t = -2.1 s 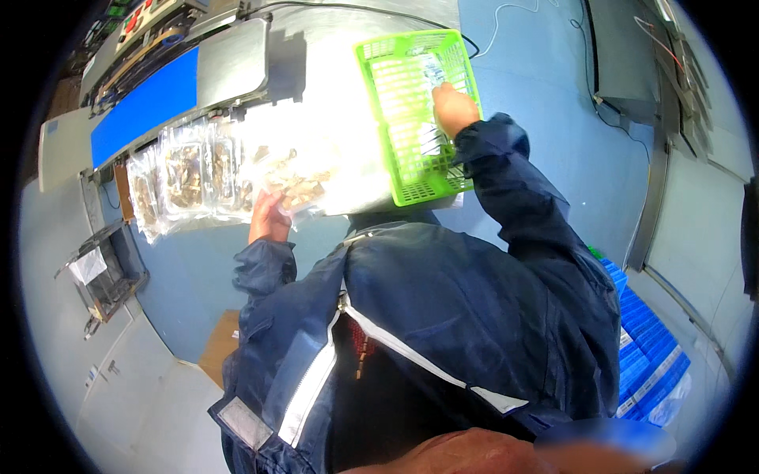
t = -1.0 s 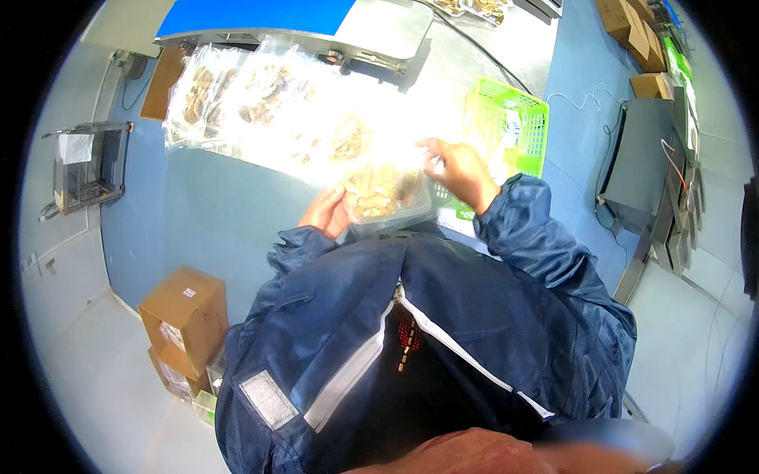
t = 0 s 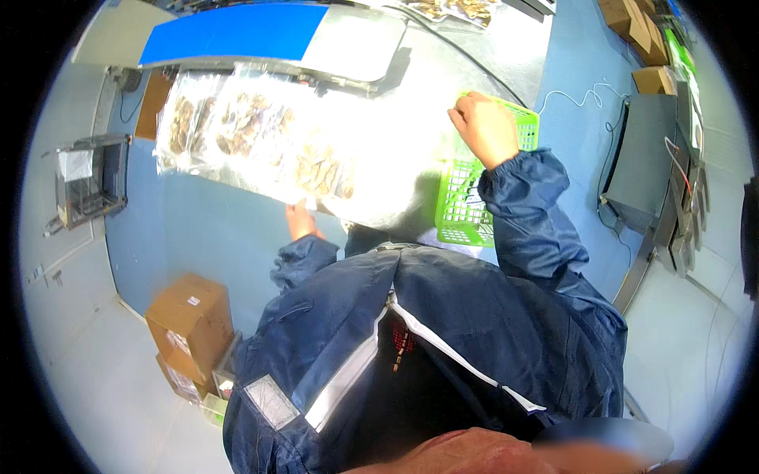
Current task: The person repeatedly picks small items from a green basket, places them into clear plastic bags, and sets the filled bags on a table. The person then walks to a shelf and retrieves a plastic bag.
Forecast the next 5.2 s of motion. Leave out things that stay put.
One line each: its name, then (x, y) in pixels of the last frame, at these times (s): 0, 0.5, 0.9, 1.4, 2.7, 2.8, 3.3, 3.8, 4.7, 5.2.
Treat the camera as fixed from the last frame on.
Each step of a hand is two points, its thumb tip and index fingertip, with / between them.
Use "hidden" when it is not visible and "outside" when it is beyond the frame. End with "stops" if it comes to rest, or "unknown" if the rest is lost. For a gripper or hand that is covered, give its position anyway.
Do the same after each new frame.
clear tray of dried slices: hidden (479, 5) (479, 5) (455, 9) (454, 221) (444, 222) (462, 178) (455, 226) (382, 178) (376, 177)
clear plastic bag: (421, 148) (419, 156) (398, 158) (380, 167) (430, 182) (428, 180) (449, 166) (443, 215) (381, 175) (376, 175)
left hand: (305, 199)/(292, 198) (426, 183)/(420, 175) (376, 146)/(370, 148) (359, 194)/(355, 184) (410, 193)/(421, 181) (410, 189)/(414, 178) (454, 229)/(458, 222) (415, 169)/(418, 164) (341, 161)/(344, 154) (336, 165)/(337, 159)
right hand: (453, 111)/(460, 116) (432, 138)/(452, 150) (452, 135)/(457, 136) (482, 17)/(483, 23) (470, 229)/(467, 225) (458, 231)/(456, 228) (458, 201)/(458, 203) (488, 229)/(487, 232) (470, 199)/(474, 188) (488, 153)/(491, 153)

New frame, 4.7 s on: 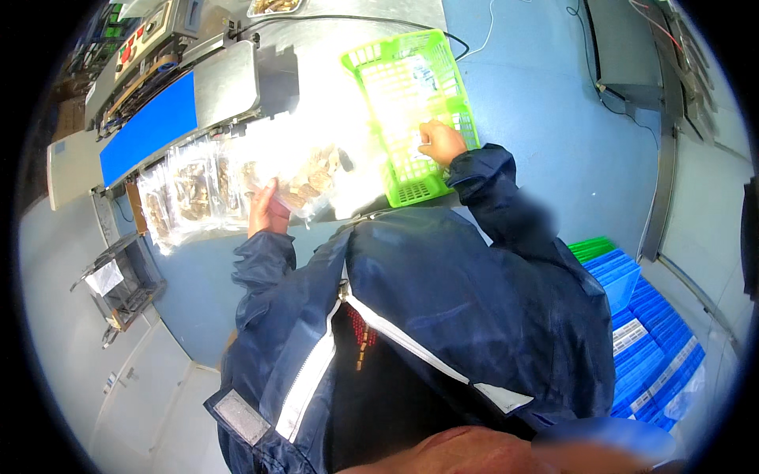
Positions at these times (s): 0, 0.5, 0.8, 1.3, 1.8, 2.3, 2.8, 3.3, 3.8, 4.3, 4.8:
clear tray of dried slices: (308, 180) (302, 181) (299, 188) (298, 194) (300, 227) (293, 213) (249, 189) stops
clear tray of dried slices: (275, 5) (275, 5) (275, 5) (275, 5) (275, 5) (275, 5) (275, 5) (275, 5) (275, 5) outside (350, 172)
clear plastic bag: (313, 175) (308, 178) (305, 184) (304, 189) (306, 214) (295, 206) (249, 184) stops
clear plastic bag: hidden hidden hidden hidden hidden hidden (336, 146) (332, 160) (316, 159) (322, 166) (322, 140)
small white sachet: hidden hidden (433, 74) (431, 95) (330, 162) hidden hidden hidden hidden hidden hidden
left hand: (270, 184)/(274, 174) (268, 189)/(271, 181) (269, 193)/(274, 184) (268, 198)/(275, 189) (263, 221)/(273, 207) (265, 227)/(272, 213) (251, 224)/(232, 230) (326, 155)/(326, 145) (293, 192)/(291, 186) (297, 188)/(295, 186) (304, 137)/(298, 133)
right hand: (424, 149)/(423, 137) (422, 95)/(427, 93) (423, 94)/(430, 92) (419, 117)/(429, 110) (334, 177)/(326, 159) (315, 133)/(316, 126) (332, 95)/(337, 89) (326, 143)/(337, 148) (307, 48)/(308, 54) outside (417, 159)/(413, 162)

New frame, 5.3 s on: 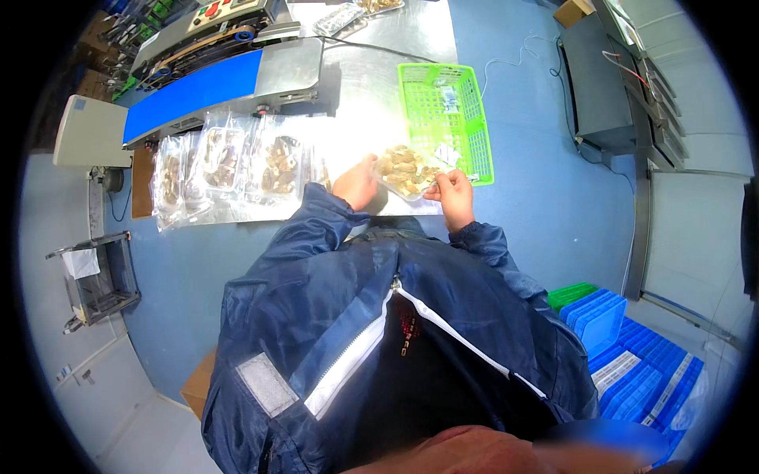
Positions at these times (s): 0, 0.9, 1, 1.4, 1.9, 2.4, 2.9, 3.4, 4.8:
clear tray of dried slices: (407, 172) (416, 166) (419, 167) (418, 151) (410, 119) (398, 99) (332, 145) (336, 147) (314, 176)
clear plastic bag: (377, 154) (388, 154) (393, 154) (400, 147) (403, 125) (398, 105) (337, 143) (340, 145) (315, 168)
small white sachet: hidden hidden hidden hidden hidden hidden hidden (454, 91) (353, 128)
left hand: (374, 177)/(373, 159) (395, 165)/(388, 151) (395, 165)/(390, 147) (392, 151)/(388, 131) (408, 139)/(406, 132) (391, 114)/(366, 87) (300, 136)/(303, 131) (305, 149)/(304, 147) (277, 190)/(294, 175)
right hand: (439, 176)/(440, 180) (436, 176)/(439, 181) (438, 175)/(441, 180) (446, 160)/(447, 166) (425, 145)/(424, 146) (433, 118)/(432, 113) (442, 166)/(448, 157) (456, 101)/(454, 95) (362, 132)/(350, 128)

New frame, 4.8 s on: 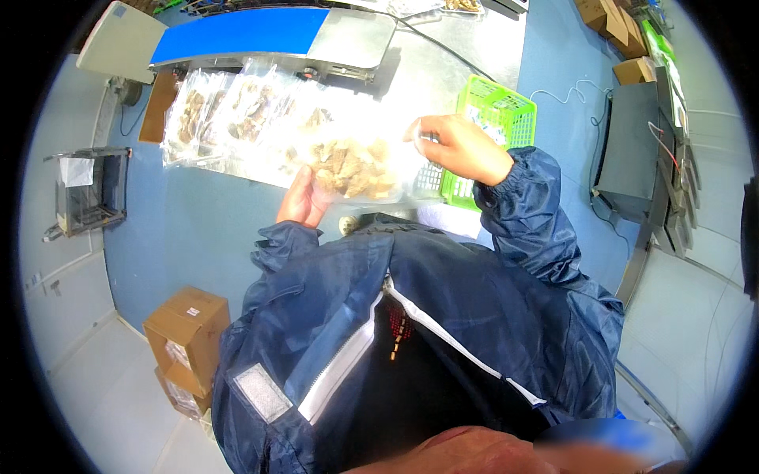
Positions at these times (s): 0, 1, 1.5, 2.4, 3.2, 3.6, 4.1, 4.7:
clear tray of dried slices: (352, 168) (283, 121) stops
clear tray of dried slices: (415, 6) (415, 6) (415, 6) (415, 6) (415, 6) (415, 6) outside (475, 62)
clear plastic bag: (356, 160) (286, 116) stops
clear plastic bag: hidden (382, 163) (398, 152) (454, 92) (385, 142) (373, 140) (369, 149) (375, 125)
green plastic basket: (489, 140) (489, 140) (489, 140) (489, 140) (461, 148) (468, 135) stops
left hand: (305, 166)/(325, 154) (271, 158)/(251, 162) (397, 140)/(387, 122) (448, 70)/(444, 69) (363, 110)/(363, 103) (354, 130)/(354, 121) (346, 145)/(348, 139) (363, 118)/(362, 110)
right hand: (420, 143)/(408, 133) (398, 127)/(405, 112) (413, 146)/(412, 149) (501, 103)/(504, 93) (495, 183)/(497, 178) (455, 12)/(449, 17) (429, 4)/(441, 8) (488, 63)/(499, 72)

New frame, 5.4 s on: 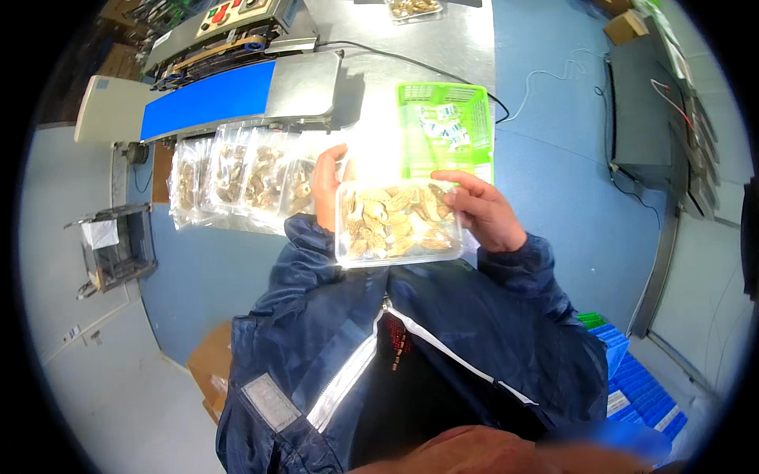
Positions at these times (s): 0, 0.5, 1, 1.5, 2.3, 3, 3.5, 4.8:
clear tray of dried slices: (398, 222) (427, 224) (420, 237) (407, 203) (342, 173) (342, 180) (334, 182) (223, 194)
clear plastic bag: (365, 160) (370, 244) (388, 243) (400, 248) (350, 171) (348, 173) (339, 176) (220, 189)
left hand: (356, 162)/(344, 149) (382, 212)/(380, 193) (396, 212)/(394, 205) (433, 234)/(439, 231) (292, 181)/(298, 175) (294, 182)/(297, 177) (290, 187)/(295, 182) (219, 217)/(226, 199)
right hand: (454, 193)/(439, 176) (475, 220)/(480, 207) (449, 229)/(459, 220) (436, 213)/(432, 209) (462, 213)/(452, 205) (449, 137)/(450, 133) (457, 126)/(462, 126) (377, 147)/(379, 146)

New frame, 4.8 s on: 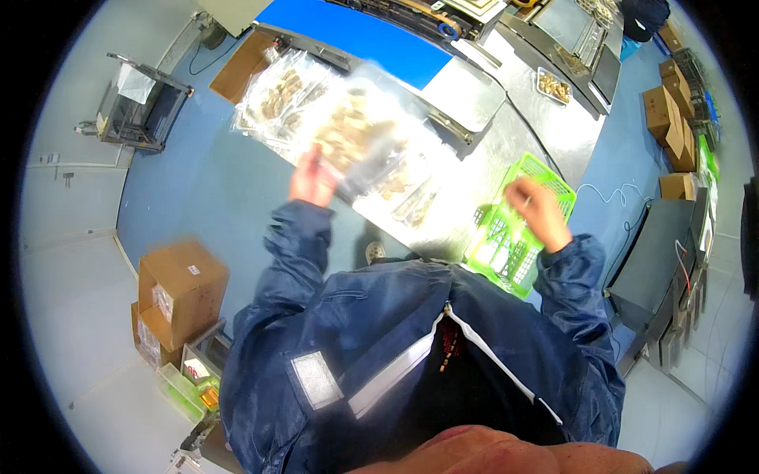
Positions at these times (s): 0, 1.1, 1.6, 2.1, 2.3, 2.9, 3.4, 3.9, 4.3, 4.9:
clear tray of dried slices: (352, 133) (181, 108) hidden hidden hidden hidden hidden hidden hidden hidden
clear plastic bag: (358, 126) (181, 104) hidden hidden hidden hidden hidden hidden hidden hidden
left hand: (312, 147)/(328, 136) (164, 185)/(169, 181) (147, 219)/(148, 221) (141, 69)/(142, 70) outside outside outside outside outside outside
right hand: (511, 194)/(510, 194) (171, 194)/(177, 193) (155, 83)/(160, 88) (226, 65)/(231, 69) (232, 49)/(237, 53) outside outside outside outside outside

